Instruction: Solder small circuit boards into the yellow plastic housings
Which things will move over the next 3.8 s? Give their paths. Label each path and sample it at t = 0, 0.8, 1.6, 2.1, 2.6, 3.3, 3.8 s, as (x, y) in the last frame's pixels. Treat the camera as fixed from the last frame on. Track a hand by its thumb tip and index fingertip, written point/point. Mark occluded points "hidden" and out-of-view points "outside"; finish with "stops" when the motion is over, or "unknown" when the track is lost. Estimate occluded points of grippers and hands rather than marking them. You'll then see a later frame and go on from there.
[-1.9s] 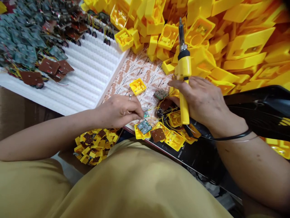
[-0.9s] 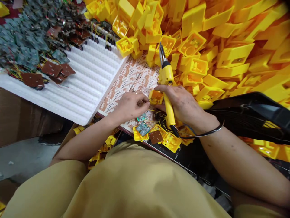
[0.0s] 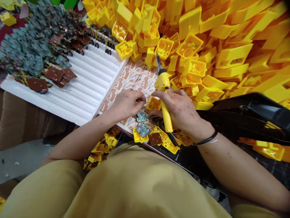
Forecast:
yellow soldering gun: (163, 83) (185, 123) (191, 120) (195, 118) (187, 118) (197, 117) (204, 117)
left hand: (141, 102)/(144, 103) (144, 104)/(145, 105) (146, 105)/(145, 105) (146, 105)/(145, 105) (149, 98)/(147, 99) stops
right hand: (153, 107)/(152, 95) (181, 134)/(191, 132) (192, 134)/(194, 131) (195, 129)/(207, 113) (184, 127)/(196, 115) unknown

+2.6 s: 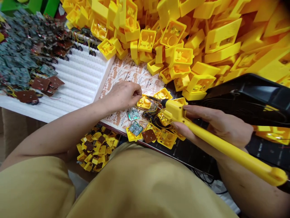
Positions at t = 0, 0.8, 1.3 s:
yellow soldering gun: (174, 111) (184, 110) (191, 109)

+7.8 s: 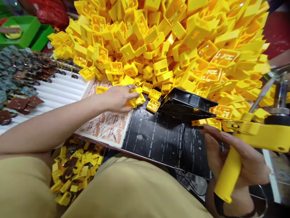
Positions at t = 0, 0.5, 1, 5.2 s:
yellow soldering gun: (254, 134) (151, 97) (155, 108) (133, 116)
yellow plastic housing: hidden (122, 117) (135, 116) (130, 134)
yellow plastic housing: (153, 105) (153, 105) (141, 131) hidden
left hand: (132, 107)/(136, 98) (114, 124)/(120, 119) (137, 129)/(135, 116) (99, 92)/(109, 89)
right hand: (198, 134)/(212, 129) (151, 111)/(145, 109) (142, 135)/(142, 124) (123, 137)/(121, 129)

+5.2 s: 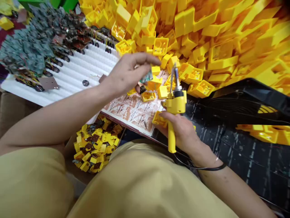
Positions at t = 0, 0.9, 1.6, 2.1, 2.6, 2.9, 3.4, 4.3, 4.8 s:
yellow soldering gun: (177, 105) (227, 126) (206, 140) (192, 151) (192, 150) (206, 147) (206, 146) (207, 144) (190, 145)
small wired circuit board: (146, 77) (151, 96) stops
left hand: (148, 69)/(157, 67) (141, 114)/(139, 114) (153, 124)/(150, 125) (155, 122)/(150, 124) (155, 121)/(151, 124) (156, 121)/(150, 123) (157, 117)/(154, 118) stops
right hand: (159, 125)/(159, 116) (193, 144)/(198, 136) unknown

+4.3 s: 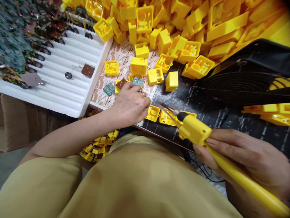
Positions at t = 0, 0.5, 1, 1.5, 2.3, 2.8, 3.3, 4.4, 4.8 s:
yellow soldering gun: (195, 130) (177, 133) (196, 127) (241, 109) (217, 109) (227, 121) (202, 141) (195, 140) (190, 138)
yellow plastic housing: (153, 113) (153, 113) (153, 113) (153, 113) (145, 108) (147, 110) hidden hidden hidden
yellow plastic housing: (188, 116) (188, 116) (188, 116) (188, 116) (175, 116) (178, 117) stops
small wired circuit board: (138, 82) (138, 82) (138, 82) (140, 81) (138, 117) hidden hidden hidden hidden
left hand: (146, 105)/(141, 108) (147, 105)/(141, 108) (147, 106)/(141, 108) (143, 85)/(133, 79) (125, 108)/(136, 112) (149, 107)/(147, 109) (152, 108)/(149, 110) stops
right hand: (195, 141)/(198, 142) (179, 145)/(185, 147) (193, 141)/(207, 127) (203, 133)/(235, 116) (180, 122)/(186, 116) (202, 147)/(198, 132) (206, 154)/(210, 142) (197, 154)/(207, 154) (193, 150)/(206, 153)

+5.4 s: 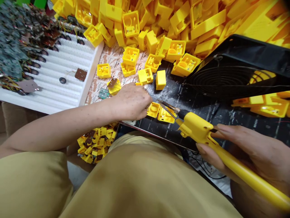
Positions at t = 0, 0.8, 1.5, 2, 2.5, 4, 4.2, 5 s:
yellow soldering gun: (197, 128) (188, 127) (177, 127) (192, 125) (196, 102) (185, 135) (181, 135) (196, 133)
small wired circuit board: (104, 93) (104, 93) (104, 93) (104, 93) (112, 89) hidden hidden hidden
left hand: (142, 107)/(139, 108) (143, 105)/(142, 107) (144, 102)/(142, 104) (145, 103)/(142, 105) (119, 87)/(118, 84) (146, 108)/(143, 110) stops
right hand: (195, 140)/(203, 127) (193, 141)/(195, 128) (178, 138)/(185, 140) (199, 141)/(198, 136) (171, 125)/(171, 116) (188, 148)/(194, 149) (190, 152)/(191, 147) (200, 147)/(210, 146)

